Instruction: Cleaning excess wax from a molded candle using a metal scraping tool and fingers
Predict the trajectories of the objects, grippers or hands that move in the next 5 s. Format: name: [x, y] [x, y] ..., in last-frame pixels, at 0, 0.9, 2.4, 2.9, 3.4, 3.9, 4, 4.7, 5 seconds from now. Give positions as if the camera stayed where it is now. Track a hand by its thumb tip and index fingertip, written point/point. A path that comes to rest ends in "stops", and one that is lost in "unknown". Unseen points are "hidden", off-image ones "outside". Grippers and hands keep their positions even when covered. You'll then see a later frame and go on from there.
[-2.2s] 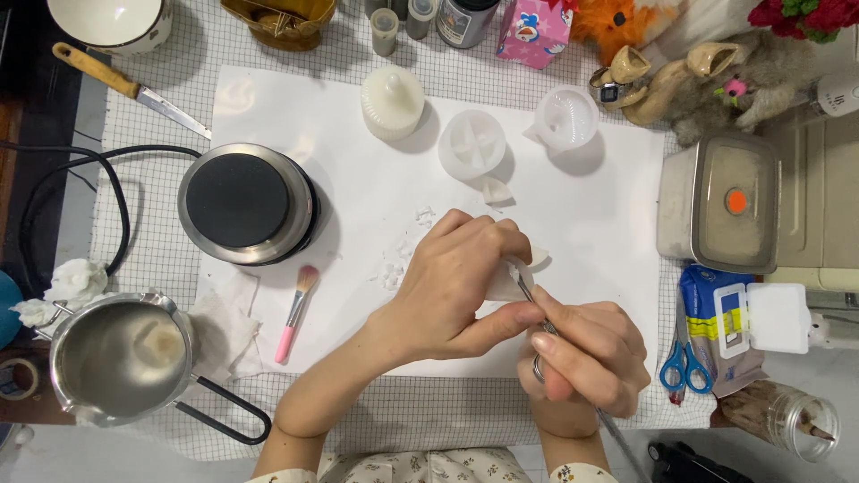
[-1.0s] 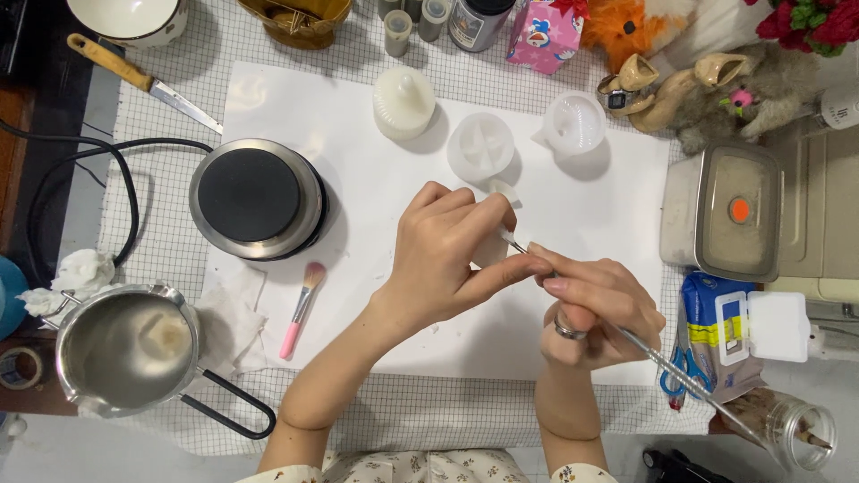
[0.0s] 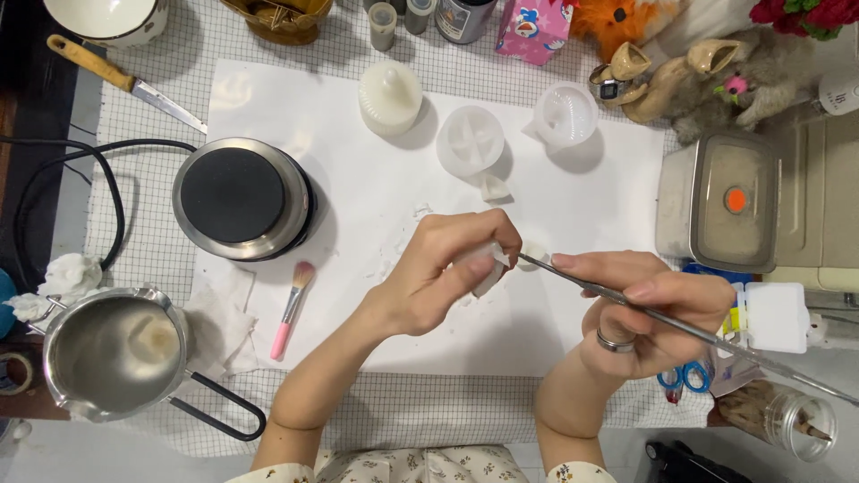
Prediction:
white wedge-shaped wax piece: [486, 267] [476, 277] [485, 279] [481, 282] [481, 287] [482, 293] [482, 290] [467, 267] [459, 263]
long metal scraping tool: [671, 321] [656, 345] [643, 365] [622, 357] [653, 347] [663, 336] [663, 334] [584, 344] [572, 357]
left hand: [490, 255]/[509, 266] [501, 277]/[496, 282] [535, 283]/[503, 285] [520, 281]/[502, 282] [525, 281]/[500, 287] [524, 286]/[503, 292] [527, 282]/[503, 287] [515, 231]/[491, 264] [507, 224]/[484, 259]
right hand: [650, 295]/[644, 290] [566, 339]/[580, 315] [616, 365]/[613, 343] [592, 355]/[592, 336] [619, 323]/[578, 339] [591, 311]/[595, 345] [600, 307]/[587, 318] [543, 352]/[537, 329] [525, 348]/[527, 330]

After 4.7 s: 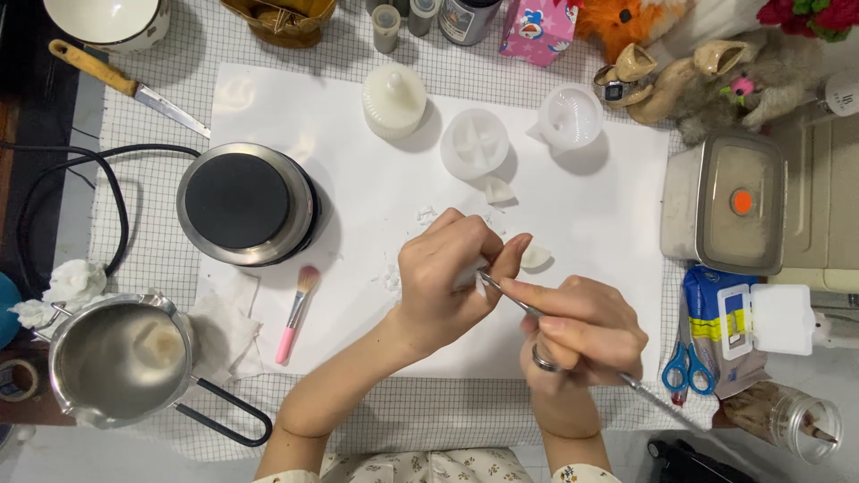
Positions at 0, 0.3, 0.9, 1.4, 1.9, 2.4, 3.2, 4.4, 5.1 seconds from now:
white wedge-shaped wax piece: [471, 274] [463, 269] [463, 261] [484, 233] [479, 244] [494, 253] [492, 260] [506, 271] [444, 241]
long metal scraping tool: [591, 353] [578, 366] [565, 362] [592, 332] [591, 317] [650, 306] [653, 384] [565, 383] [591, 376]
left hand: [520, 236]/[495, 270] [512, 230]/[488, 265] [515, 230]/[486, 256] [455, 233]/[503, 220] [470, 252]/[489, 232] [507, 266]/[508, 236] [509, 282]/[504, 254] [511, 305]/[512, 255] [497, 278]/[460, 228]
right hand: [549, 362]/[542, 336] [531, 357]/[533, 337] [511, 344]/[520, 325] [539, 313]/[540, 291] [561, 320]/[539, 298] [656, 313]/[610, 289] [635, 389]/[624, 346] [529, 379]/[548, 359] [567, 378]/[568, 350]

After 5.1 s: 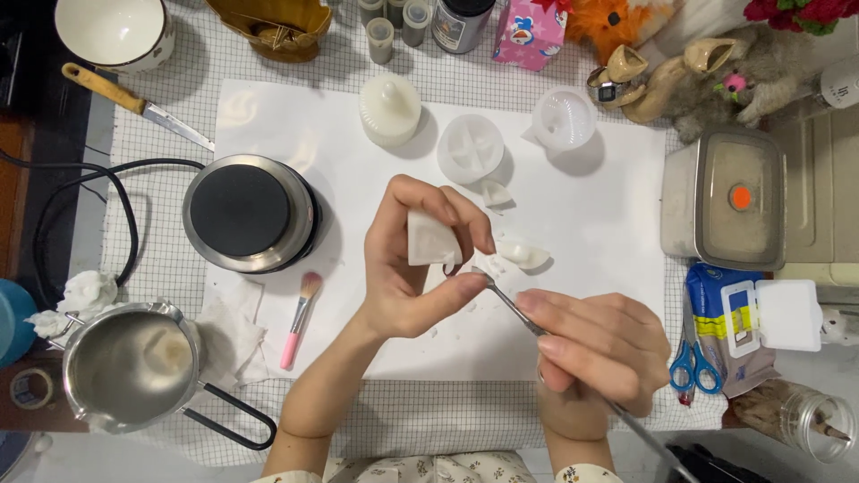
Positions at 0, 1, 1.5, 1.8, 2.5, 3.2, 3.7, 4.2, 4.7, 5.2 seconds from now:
white wedge-shaped wax piece: [431, 240] [462, 254] [473, 259] [473, 246] [466, 239] [472, 253] [464, 256] [473, 262] [478, 262] [479, 264]
long metal scraping tool: [577, 369] [644, 381] [642, 383] [637, 364] [615, 311] [558, 339] [549, 330] stops
left hand: [483, 275]/[446, 227] [467, 294]/[486, 238] [506, 303]/[487, 240] [504, 277]/[511, 228] [515, 287]/[488, 229] [530, 307]/[497, 226] [525, 295]/[482, 241] [525, 288]/[488, 248] [519, 271]/[494, 249] [511, 267]/[494, 253]
right hand: [552, 370]/[555, 344] [615, 371]/[600, 343] [614, 381]/[602, 344] [620, 358]/[602, 324] [609, 310]/[635, 274] [581, 332]/[541, 295] [574, 329]/[538, 287] [561, 323]/[537, 289] [561, 317]/[534, 285] [576, 333]/[532, 286]

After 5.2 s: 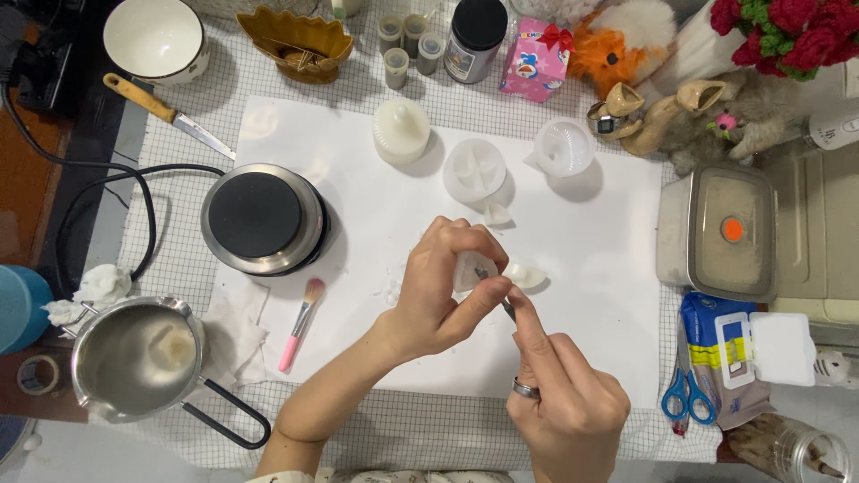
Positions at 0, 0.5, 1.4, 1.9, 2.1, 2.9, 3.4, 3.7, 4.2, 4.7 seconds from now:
white wedge-shaped wax piece: [474, 271] [472, 275] [462, 254] [457, 264] [458, 265] [462, 270] [451, 256] [459, 267] [468, 272] [460, 263]
left hand: [503, 275]/[488, 261] [502, 275]/[490, 265] [509, 281]/[472, 241] [514, 288]/[469, 247] [510, 286]/[471, 248] [501, 280]/[477, 259] [508, 286]/[459, 240] [515, 290]/[471, 255] [509, 283]/[483, 262] [509, 286]/[468, 249]
right hand: [565, 345]/[523, 296] [552, 335]/[519, 296] [532, 327]/[520, 295] [540, 328]/[524, 299] [536, 327]/[523, 296] [536, 333]/[518, 297] [556, 345]/[524, 301] [545, 340]/[525, 301] [552, 344]/[526, 301] [554, 341]/[526, 302]

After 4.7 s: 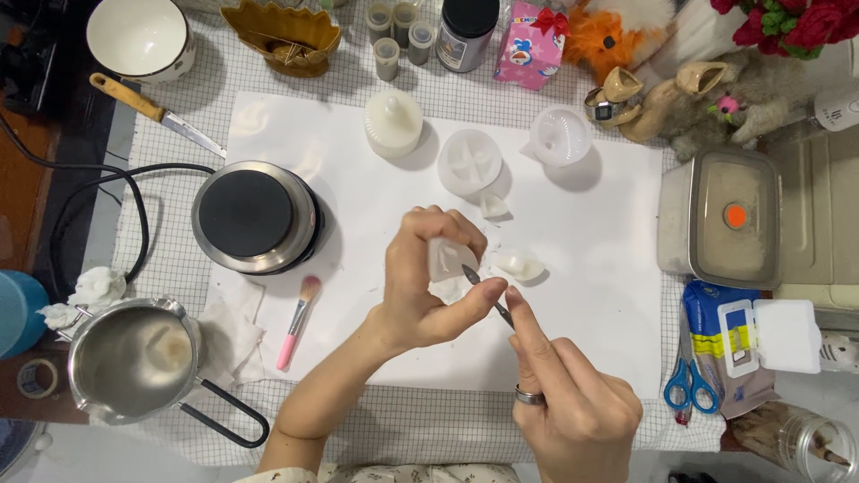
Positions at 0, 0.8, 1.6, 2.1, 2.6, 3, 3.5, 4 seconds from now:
white wedge-shaped wax piece: [450, 259] [459, 269] [461, 275] [461, 277] [468, 271] [457, 258] [448, 253] [457, 244]
long metal scraping tool: [529, 346] [532, 346] [532, 345] [530, 345] [525, 341] [526, 333] [519, 329] [518, 329]
left hand: [501, 281]/[458, 244] [502, 280]/[473, 256] [500, 278]/[479, 261] [496, 278]/[483, 265] [490, 271]/[482, 256] [490, 258]/[480, 251] [477, 249]/[472, 251] [475, 260]/[472, 234]
right hand: [550, 335]/[520, 297] [546, 330]/[520, 296] [545, 335]/[521, 294] [543, 330]/[519, 296] [535, 323]/[512, 290] [518, 307]/[515, 284] [511, 303]/[506, 283] [505, 306]/[506, 282]

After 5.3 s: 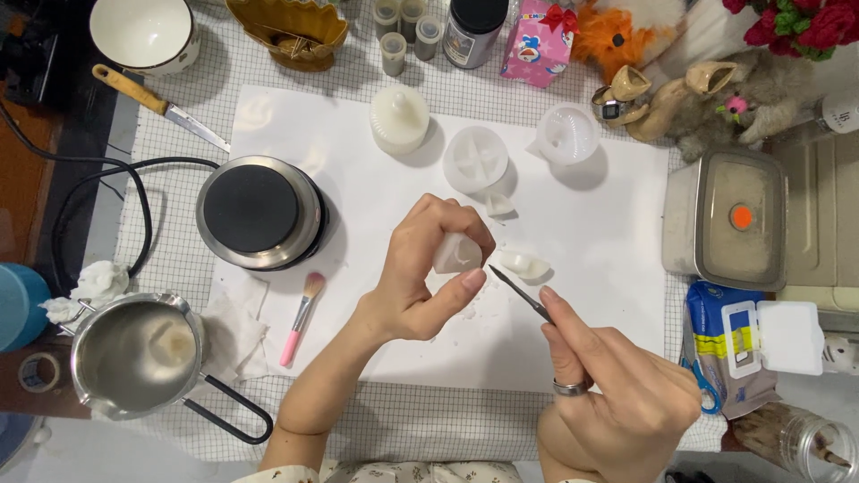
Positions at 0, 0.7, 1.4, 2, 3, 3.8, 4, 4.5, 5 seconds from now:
white wedge-shaped wax piece: [456, 254] [469, 255] [456, 252] [459, 242] [441, 236] [436, 229] [415, 225] [430, 234] [448, 242]
long metal scraping tool: [568, 338] [535, 335] [524, 320] [527, 315] [524, 301] [546, 306] [557, 309] [578, 321] [560, 334]
left hand: [478, 274]/[478, 247] [488, 276]/[483, 238] [477, 259]/[473, 233] [475, 252]/[473, 223] [480, 232]/[463, 228] [485, 259]/[458, 224] [467, 255]/[431, 212] [488, 262]/[448, 223] [502, 281]/[470, 231]
right hand: [557, 316]/[553, 301] [525, 319]/[517, 288] [512, 299]/[505, 270] [511, 292]/[505, 265] [504, 277]/[503, 253] [519, 282]/[517, 272] [530, 284]/[530, 275] [556, 298]/[553, 286] [538, 312]/[530, 287]

